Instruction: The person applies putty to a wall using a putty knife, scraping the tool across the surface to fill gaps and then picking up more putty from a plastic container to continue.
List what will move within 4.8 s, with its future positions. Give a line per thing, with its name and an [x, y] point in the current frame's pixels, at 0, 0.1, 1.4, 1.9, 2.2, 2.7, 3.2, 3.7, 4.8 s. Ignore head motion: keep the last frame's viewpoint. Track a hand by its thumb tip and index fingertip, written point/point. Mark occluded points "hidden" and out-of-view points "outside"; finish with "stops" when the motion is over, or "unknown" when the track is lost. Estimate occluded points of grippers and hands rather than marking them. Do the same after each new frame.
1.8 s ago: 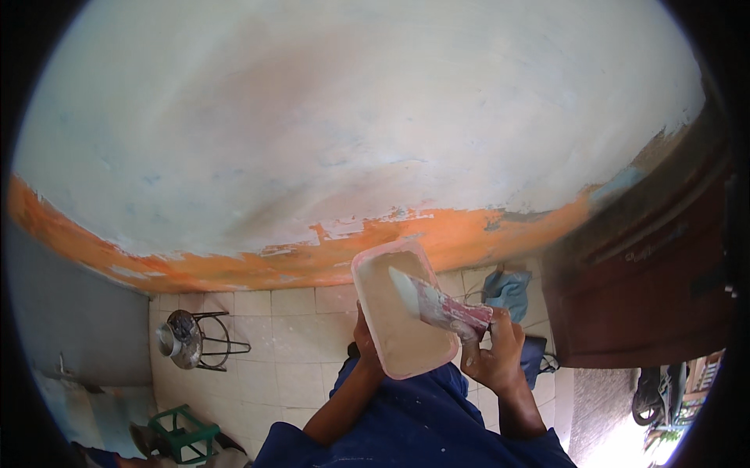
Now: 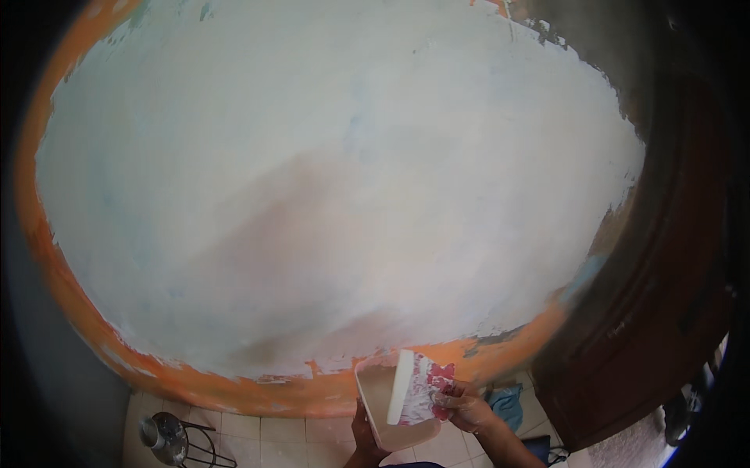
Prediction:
red putty knife: [420, 388] [426, 383] [544, 34] [486, 100] [501, 21] [489, 117] [486, 183] [505, 40] [515, 43]
pink plastic putty container: [393, 406] [388, 403] [460, 363] [441, 369] [439, 378] [407, 396] [400, 400] [410, 402] [423, 404]
left hand: [362, 401]/[384, 384] [352, 398]/[380, 384] [423, 358]/[455, 344] [405, 373]/[439, 351] [404, 386]/[440, 358] [368, 394]/[399, 371] [364, 409]/[396, 386] [375, 414]/[401, 391] [386, 418]/[411, 395]
right hand: [438, 395]/[432, 388] [440, 392]/[435, 386] [559, 53]/[560, 39] [505, 141]/[492, 107] [537, 61]/[518, 35] [524, 142]/[505, 113] [502, 213]/[491, 188] [515, 81]/[510, 69] [543, 108]/[532, 86]

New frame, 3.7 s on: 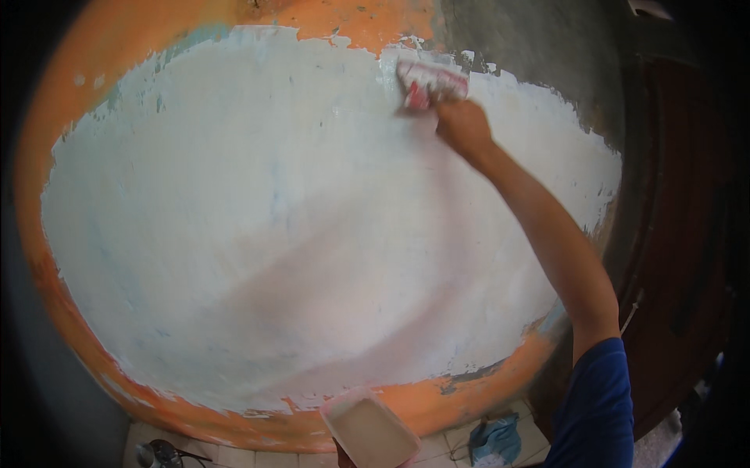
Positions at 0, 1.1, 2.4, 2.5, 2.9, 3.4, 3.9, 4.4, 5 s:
red putty knife: [428, 82] [434, 84] [415, 291] [409, 265] [422, 181] [423, 231] [420, 223] [394, 337] [403, 292]
pink plastic putty container: [369, 431] [381, 432] [368, 446] [369, 446] [366, 447] [375, 447] [370, 448] [365, 451] [357, 451]
left hand: [336, 440]/[362, 421] [346, 444]/[371, 424] [347, 456]/[357, 435] [337, 454]/[354, 433] [401, 464]/[356, 443] [373, 462]/[363, 441] [362, 464]/[352, 441] [344, 461]/[344, 442] [324, 463]/[340, 444]
right hand: [442, 122]/[437, 110] [470, 144]/[457, 123] [438, 305]/[432, 295] [439, 268]/[434, 261] [451, 169]/[445, 162] [433, 270]/[424, 248] [440, 271]/[425, 248] [414, 356]/[402, 339] [438, 310]/[421, 288]

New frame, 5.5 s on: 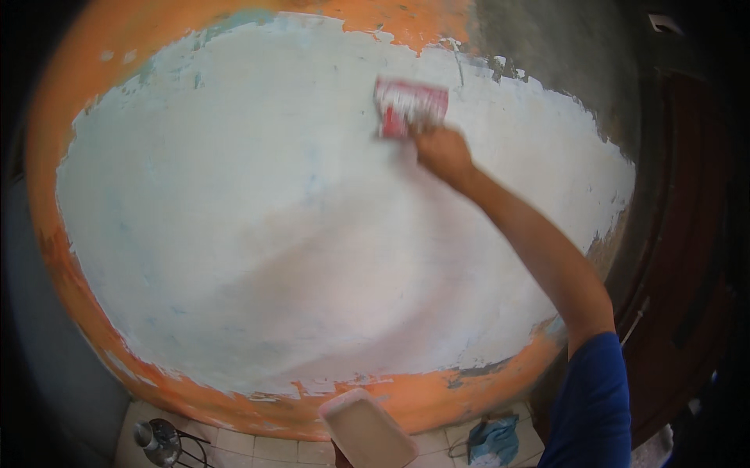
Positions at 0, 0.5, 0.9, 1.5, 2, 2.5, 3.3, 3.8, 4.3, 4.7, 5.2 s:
red putty knife: [409, 103] [393, 56] [357, 243] [398, 291] [445, 149] [486, 119] [494, 203] [472, 168] [482, 64] [442, 254] [459, 345]
pink plastic putty container: [367, 432] [365, 433] [357, 439] [365, 437] [366, 440] [376, 439] hidden hidden hidden [394, 441] [396, 446]
right hand: [424, 147]/[414, 125] [421, 104]/[403, 80] [390, 256]/[369, 235] [419, 308]/[403, 286] [459, 198]/[448, 170] [514, 164]/[500, 142] [520, 235]/[510, 217] [491, 207]/[480, 186] [510, 105]/[497, 85] [454, 289]/[450, 267] [473, 363]/[473, 358]

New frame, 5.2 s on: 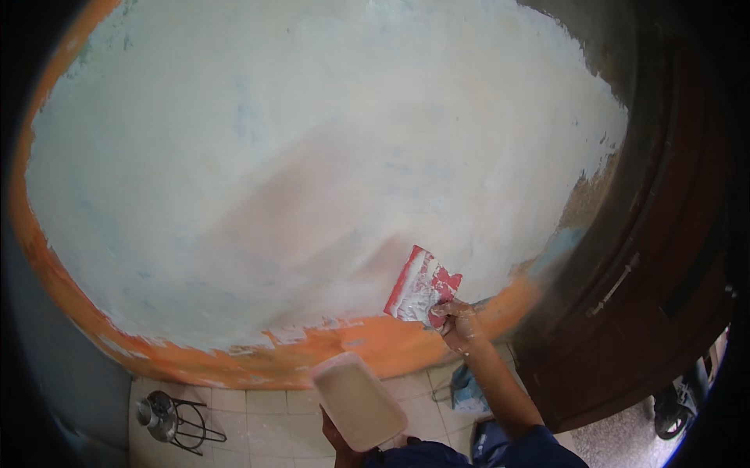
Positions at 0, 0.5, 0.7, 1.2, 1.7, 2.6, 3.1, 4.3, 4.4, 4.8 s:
red putty knife: [421, 288] [419, 270] [424, 240] [412, 355] [348, 391] [299, 410] [305, 410] [202, 358] [199, 359] [185, 355]
pink plastic putty container: [357, 401] [343, 402] [342, 402] [361, 400] [364, 409] [325, 418] [316, 420] [192, 377] stops
left hand: [340, 408]/[337, 392] [335, 413]/[323, 392] [324, 414]/[323, 392] [326, 407]/[348, 394] [327, 410]/[346, 395] [289, 417]/[310, 402] [278, 420]/[303, 403] [174, 370]/[189, 360] stops
right hand: [437, 309]/[437, 304] [427, 262]/[427, 262] [435, 222]/[432, 224] [432, 369]/[425, 348] [368, 395]/[366, 378] [312, 420]/[306, 398] [317, 412]/[315, 403] [206, 370]/[212, 364] [204, 366]/[210, 360] [192, 367]/[192, 356]

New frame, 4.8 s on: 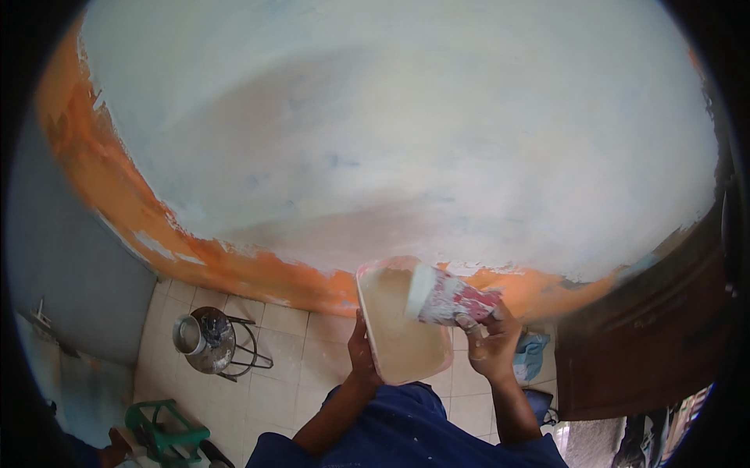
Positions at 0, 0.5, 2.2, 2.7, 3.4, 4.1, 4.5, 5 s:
red putty knife: [445, 298] [437, 287] [482, 198] hidden hidden outside hidden [389, 17]
pink plastic putty container: [403, 321] [392, 317] [404, 297] [396, 294] [361, 290] [358, 290] [365, 289] [364, 300]
left hand: [358, 313]/[388, 299] [349, 311]/[378, 297] [348, 281]/[387, 268] [343, 283]/[384, 261] [313, 289]/[360, 264] [320, 294]/[351, 268] [321, 289]/[363, 266] [324, 296]/[367, 270]
right hand: [465, 316]/[470, 300] [451, 310]/[454, 293] [506, 234]/[494, 202] unknown

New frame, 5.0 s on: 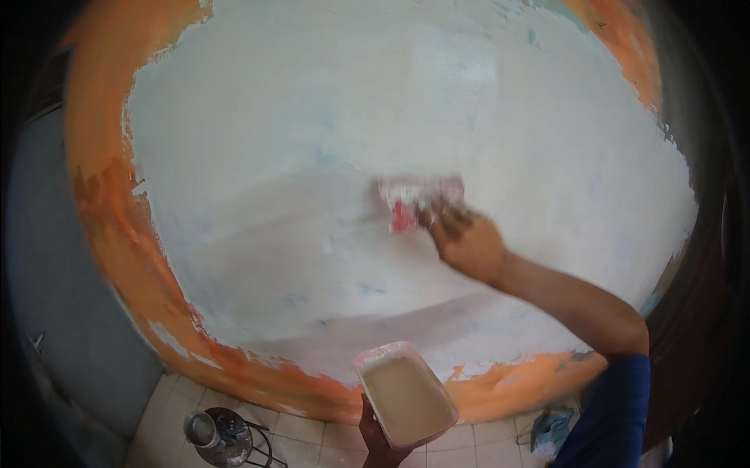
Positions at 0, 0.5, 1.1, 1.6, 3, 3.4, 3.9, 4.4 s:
red putty knife: [416, 197] [420, 195] [457, 220] [485, 134] outside [431, 14] outside outside
pink plastic putty container: [405, 394] [414, 397] [417, 402] [419, 404] [408, 407] [392, 399] [397, 398] [403, 397]
left hand: [376, 394]/[405, 374] [372, 395]/[413, 375] [379, 402]/[411, 385] [381, 403]/[411, 387] [367, 410]/[399, 390] [354, 405]/[384, 384] [358, 405]/[387, 384] unknown
right hand: [443, 212]/[423, 189] [441, 228]/[429, 203] [474, 256]/[462, 230] [496, 185]/[485, 155] [508, 30]/[488, 4] [456, 51]/[449, 44] outside outside

